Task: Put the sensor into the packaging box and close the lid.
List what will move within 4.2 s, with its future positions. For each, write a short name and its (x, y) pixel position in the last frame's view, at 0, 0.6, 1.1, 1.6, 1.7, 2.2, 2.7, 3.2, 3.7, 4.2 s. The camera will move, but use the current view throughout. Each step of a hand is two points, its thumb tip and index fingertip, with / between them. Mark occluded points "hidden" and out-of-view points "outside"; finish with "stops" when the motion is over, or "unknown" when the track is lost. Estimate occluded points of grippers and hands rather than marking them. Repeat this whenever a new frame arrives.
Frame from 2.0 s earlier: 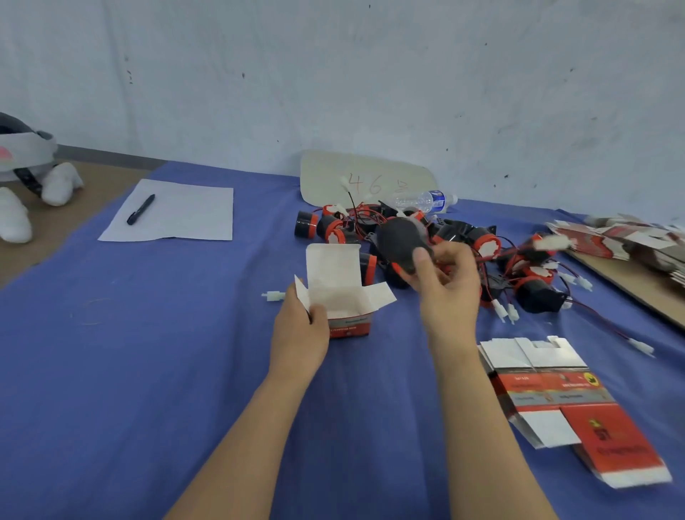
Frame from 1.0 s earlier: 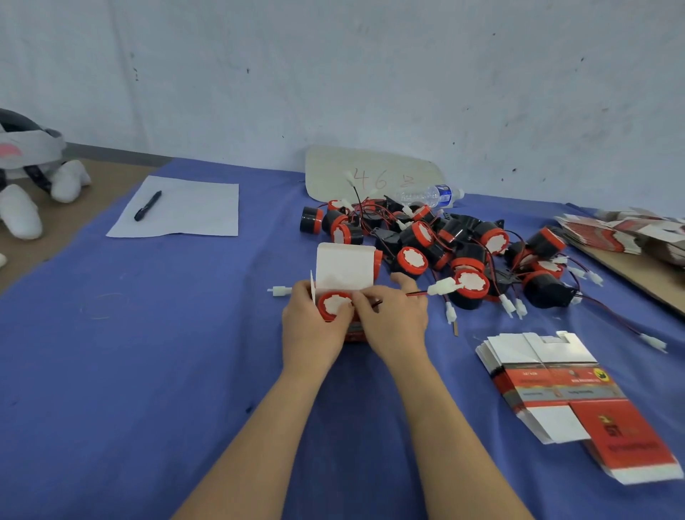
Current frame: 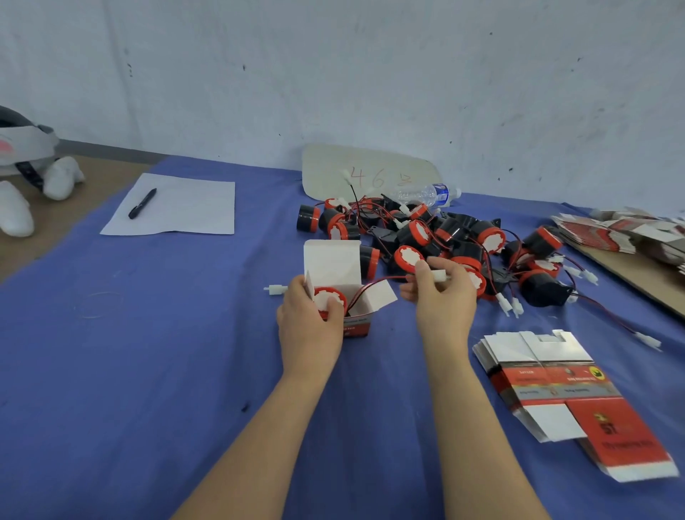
right hand: (422, 261)/(426, 257) (384, 273)/(375, 253) (358, 281)/(353, 262) (405, 272)/(399, 255) (399, 273)/(387, 264) (390, 273)/(380, 256) (371, 283)/(351, 278) (346, 298)/(354, 305) (343, 297)/(346, 305) (352, 290)/(354, 283)

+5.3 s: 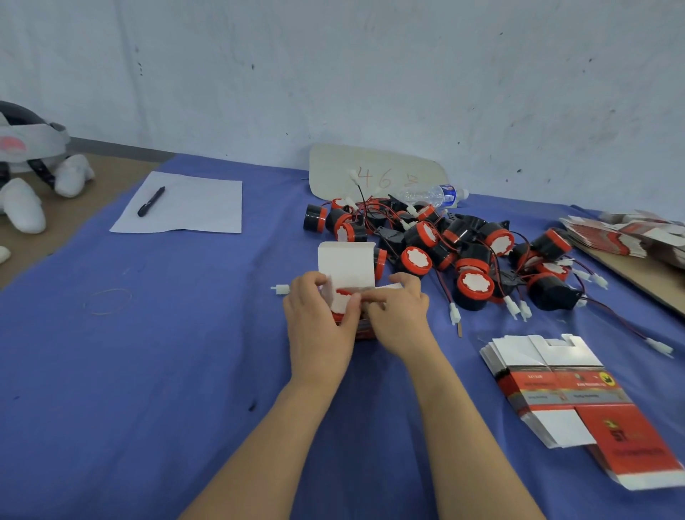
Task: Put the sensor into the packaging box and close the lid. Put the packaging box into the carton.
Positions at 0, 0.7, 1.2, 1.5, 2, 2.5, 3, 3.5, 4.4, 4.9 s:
red and white packaging box: (349, 311) (346, 310) (360, 307) (359, 308) (355, 307) (346, 305) (340, 300) outside hidden hidden
red and white packaging box: (577, 395) (577, 395) (577, 395) (577, 395) (577, 395) (577, 395) (577, 395) (577, 395) (614, 410) (601, 399)
left hand: (354, 292)/(329, 278) (330, 292)/(315, 263) (350, 303)/(352, 280) (359, 314)/(355, 286) (345, 303)/(349, 291) (348, 292)/(305, 275) (332, 294)/(306, 269) outside (564, 380)/(526, 349) (575, 374)/(524, 343)
right hand: (373, 298)/(350, 292) (376, 279)/(364, 284) (373, 293)/(368, 286) (371, 303)/(365, 281) (365, 300)/(363, 290) (370, 297)/(356, 294) (364, 290)/(361, 278) unknown

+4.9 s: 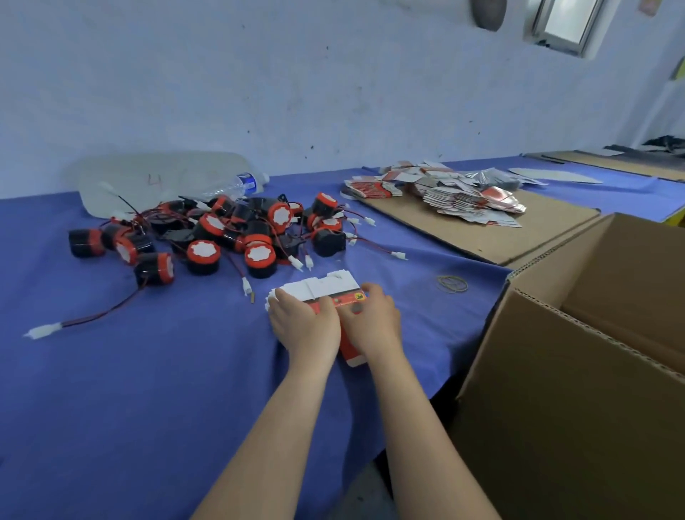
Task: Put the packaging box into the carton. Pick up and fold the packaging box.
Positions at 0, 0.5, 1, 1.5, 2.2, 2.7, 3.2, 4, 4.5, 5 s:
red and white packaging box: (324, 308) (269, 241) (45, 286) (75, 294) (74, 312) (85, 314) (95, 307) (98, 317) (107, 311) (90, 300)
left hand: (314, 297)/(287, 289) (237, 218)/(220, 208) (34, 279)/(8, 290) (58, 298)/(5, 275) (14, 309)/(38, 279) (56, 287)/(60, 287) (68, 278)/(84, 255) (69, 301)/(84, 272) (75, 297)/(98, 278) (38, 289)/(93, 289)
right hand: (343, 304)/(362, 287) (308, 229)/(326, 200) (108, 268)/(101, 256) (137, 268)/(113, 264) (91, 289)/(95, 269) (104, 294)/(102, 269) (114, 274)/(110, 245) (104, 301)/(96, 295) (126, 297)/(110, 286) (106, 292)/(93, 274)

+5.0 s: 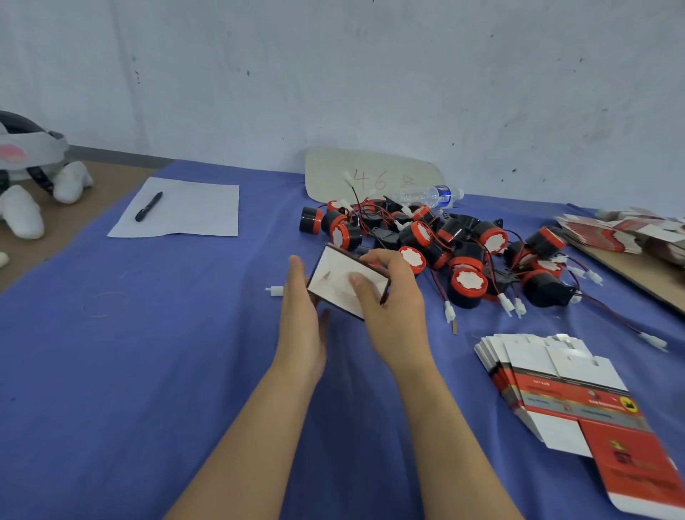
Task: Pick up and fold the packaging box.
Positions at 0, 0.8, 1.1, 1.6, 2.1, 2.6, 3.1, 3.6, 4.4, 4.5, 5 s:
red and white packaging box: (349, 284) (345, 287) (347, 293) (365, 265) (356, 293) (353, 294) (353, 315) (345, 317) (352, 320) (355, 322) (370, 326)
left hand: (303, 257)/(337, 270) (317, 250)/(332, 240) (315, 250)/(329, 244) (315, 256)/(332, 251) (344, 270)/(328, 264) (316, 273)/(334, 282) (322, 298)/(332, 288) (321, 295)/(336, 290) (348, 276)/(336, 278) (354, 276)/(345, 281) (352, 282)/(362, 284)
right hand: (352, 279)/(358, 260) (349, 279)/(354, 240) (356, 268)/(341, 266) (339, 279)/(348, 274) (334, 313)/(325, 309) (331, 324)/(329, 325) (372, 292)/(362, 288) (362, 301)/(344, 289) (351, 309)/(355, 300) (358, 301)/(360, 303) (373, 287)/(369, 289)

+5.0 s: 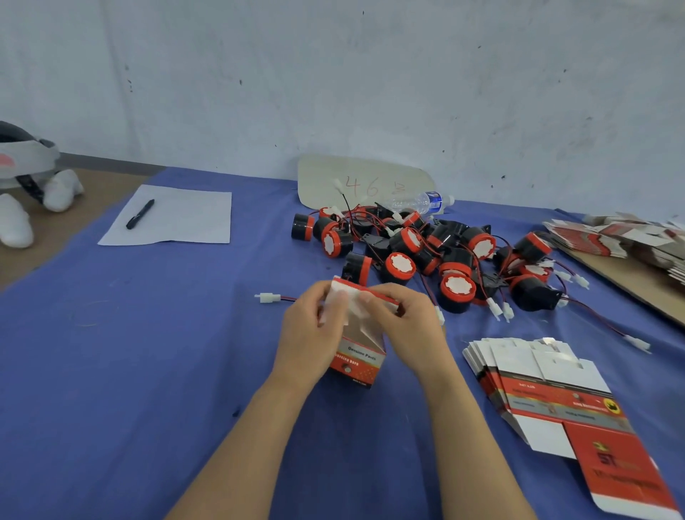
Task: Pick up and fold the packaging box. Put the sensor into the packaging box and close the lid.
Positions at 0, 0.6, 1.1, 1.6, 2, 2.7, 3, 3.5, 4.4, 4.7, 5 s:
red and white packaging box: (359, 332) (340, 300) (359, 295) (353, 323) (347, 297) (264, 273) (342, 304) (343, 323) (355, 320) (366, 328) (359, 327)
black and red wired sensor: (358, 269) hidden hidden hidden hidden (363, 257) (415, 192) (336, 304) (348, 319) (359, 325) (352, 323)
left hand: (341, 289)/(351, 291) (306, 263)/(358, 268) (345, 297)/(345, 275) (306, 307)/(314, 298) (328, 276)/(294, 266) (247, 283)/(247, 272) (309, 288)/(319, 294) (304, 292)/(321, 306) (345, 306)/(320, 285) (357, 313)/(331, 287) (355, 312)/(323, 287)
right hand: (362, 293)/(357, 296) (358, 305)/(350, 307) (368, 288)/(407, 261) (389, 298)/(387, 333) (386, 291)/(374, 275) (353, 265)/(382, 254) (419, 226)/(430, 174) (338, 312)/(340, 278) (402, 282)/(409, 275) (408, 268)/(414, 259) (376, 280)/(367, 266)

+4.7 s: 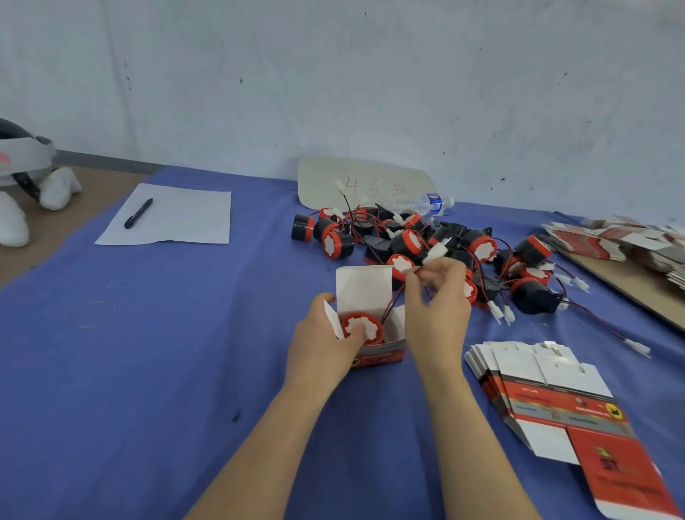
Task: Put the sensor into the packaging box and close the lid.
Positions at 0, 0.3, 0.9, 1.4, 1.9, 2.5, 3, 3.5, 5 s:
right hand: (412, 272)/(418, 262) (379, 283)/(370, 269) (396, 293)/(400, 270) (412, 277)/(402, 259) (398, 298)/(396, 274) (417, 291)/(420, 289) (378, 299)/(366, 318) (412, 322)/(403, 321) (388, 313)/(386, 319)

